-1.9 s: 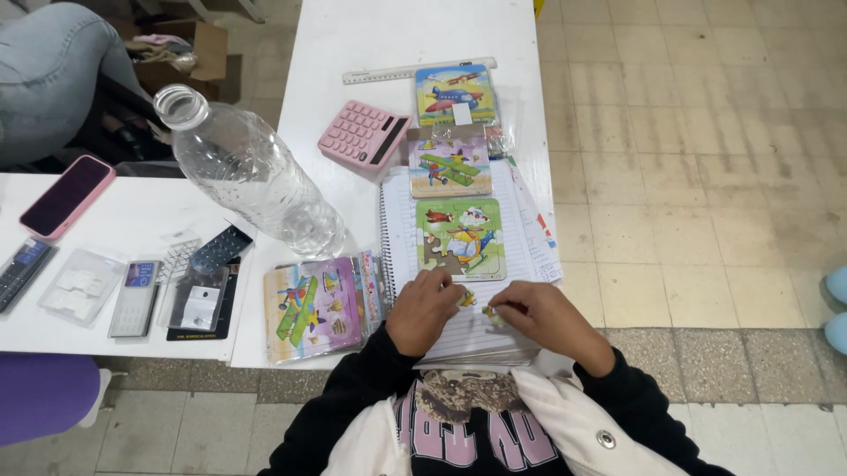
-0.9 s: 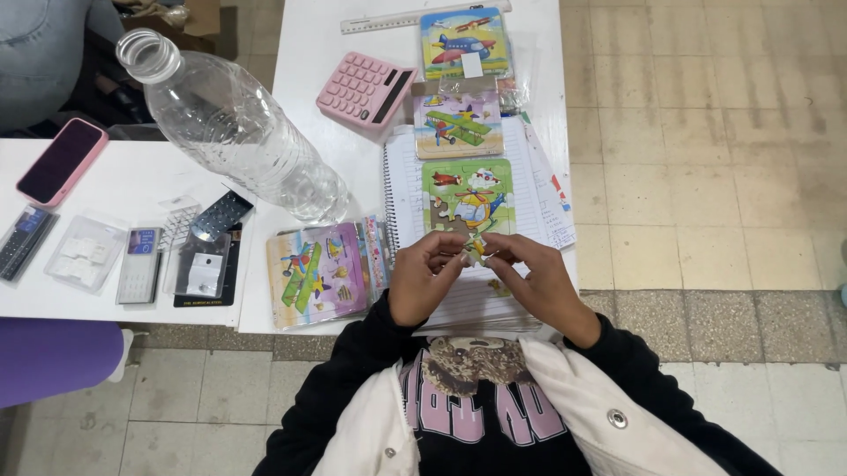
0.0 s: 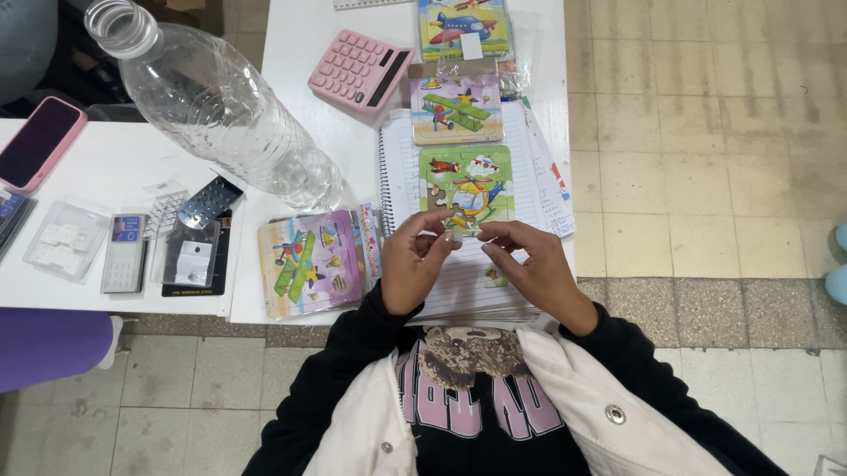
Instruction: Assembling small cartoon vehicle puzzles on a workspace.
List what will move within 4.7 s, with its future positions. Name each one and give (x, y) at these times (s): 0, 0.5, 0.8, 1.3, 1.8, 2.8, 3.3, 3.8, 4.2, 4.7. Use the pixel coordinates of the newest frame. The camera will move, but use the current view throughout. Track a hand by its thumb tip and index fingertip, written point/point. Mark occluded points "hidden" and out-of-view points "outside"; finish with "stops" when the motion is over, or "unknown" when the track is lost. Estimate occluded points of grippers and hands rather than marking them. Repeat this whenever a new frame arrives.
yellow and green jigsaw piece: (462, 227) (462, 229) (466, 206) (453, 215) (451, 217) stops
left hand: (450, 238)/(450, 213) (458, 242)/(459, 225) (433, 233)/(438, 215) (433, 251)/(443, 240) (438, 249)/(442, 233) (428, 242)/(437, 224) (429, 243)/(439, 229) (427, 242)/(435, 226) stops
right hand: (486, 249)/(481, 228) (475, 237)/(475, 227) (474, 216)/(472, 199) (463, 227)/(462, 212) (463, 230)/(462, 219) (464, 237)/(463, 228) (463, 242)/(458, 231) stops

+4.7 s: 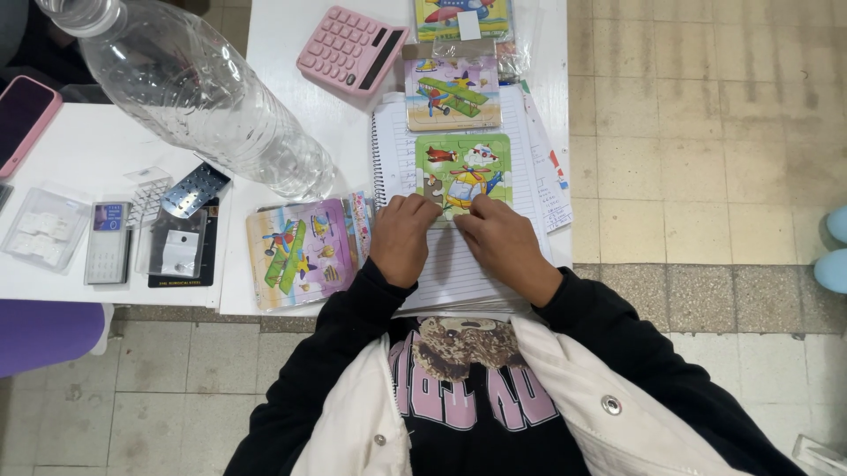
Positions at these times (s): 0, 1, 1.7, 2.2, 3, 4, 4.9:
left hand: (421, 223)/(439, 213) (422, 221)/(434, 211) (431, 243)/(433, 229) (433, 252)/(434, 226) (443, 251)/(441, 218) (434, 227)/(443, 204) (439, 231)/(447, 206)
right hand: (464, 231)/(460, 221) (465, 224)/(464, 212) (470, 242)/(468, 223) (473, 246)/(458, 217) (462, 243)/(456, 217) (465, 243)/(459, 211) (465, 199)/(454, 163)

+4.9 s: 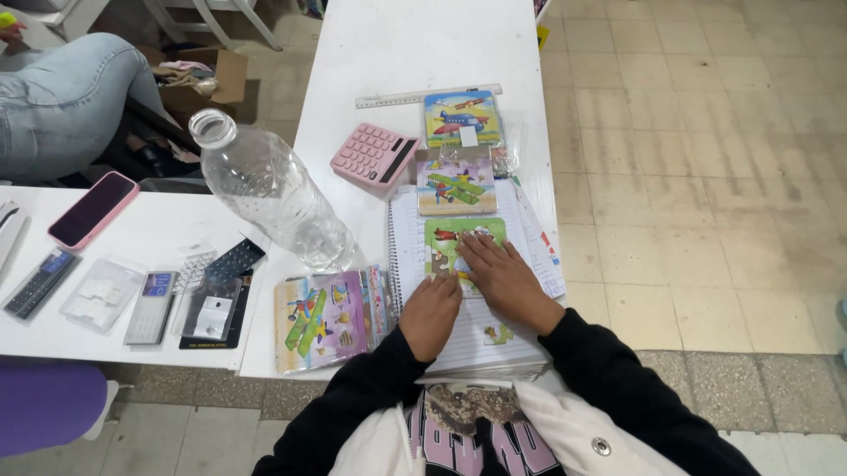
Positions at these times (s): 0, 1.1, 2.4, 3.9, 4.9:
green jigsaw piece: (498, 333) hidden (443, 269) (435, 279) (437, 267)
left hand: (449, 306)/(456, 283) (445, 338)/(452, 318) (435, 321)/(438, 312) (441, 323)/(441, 313) (425, 306)/(434, 279)
right hand: (471, 277)/(460, 246) (483, 350)/(482, 339) (442, 267)/(441, 263) (443, 278)/(441, 271) (465, 320)/(458, 283)

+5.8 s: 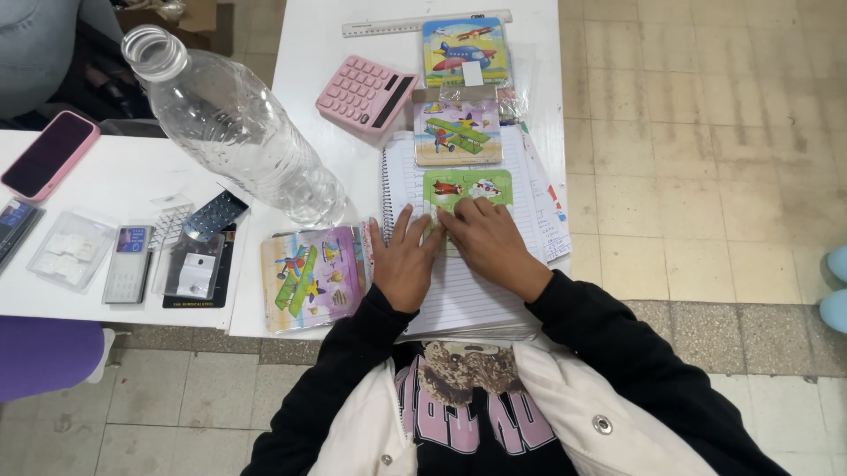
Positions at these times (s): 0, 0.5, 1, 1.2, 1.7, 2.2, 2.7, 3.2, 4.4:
clear plastic bag with white label: (492, 83) (492, 83) (492, 83) (492, 83) (492, 83) (492, 83) (492, 83) (492, 83) (464, 173)
left hand: (429, 252)/(439, 225) (433, 255)/(433, 220) (436, 227)/(442, 192) (436, 214)/(444, 178) (441, 214)/(448, 179) (417, 221)/(423, 191) (447, 251)/(449, 222) (457, 232)/(459, 216) (436, 216)/(456, 199)
right hand: (451, 237)/(440, 213) (451, 243)/(442, 215) (477, 239)/(466, 207) (464, 224)/(459, 188) (467, 234)/(463, 192) (485, 236)/(477, 196) (469, 245)/(462, 209) (487, 192)/(486, 156) (475, 244)/(489, 212)

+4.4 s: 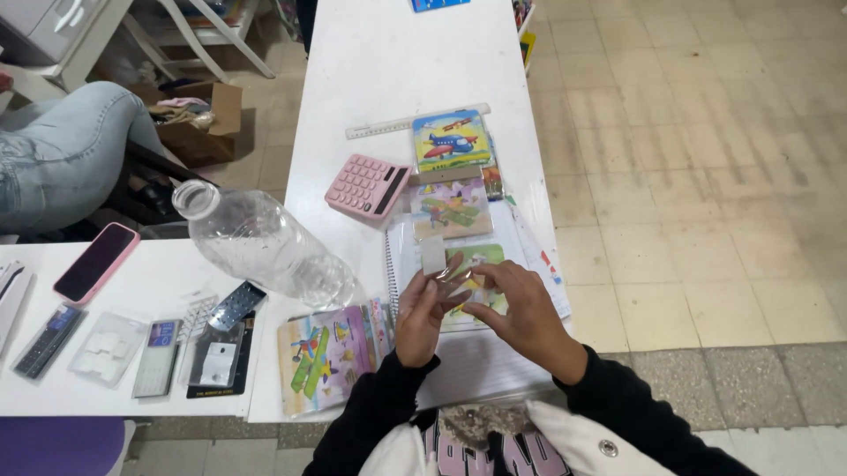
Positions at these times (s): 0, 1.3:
clear plastic bag with white label: (447, 241) (445, 271)
right hand: (469, 306)/(478, 273) (491, 308)/(482, 304)

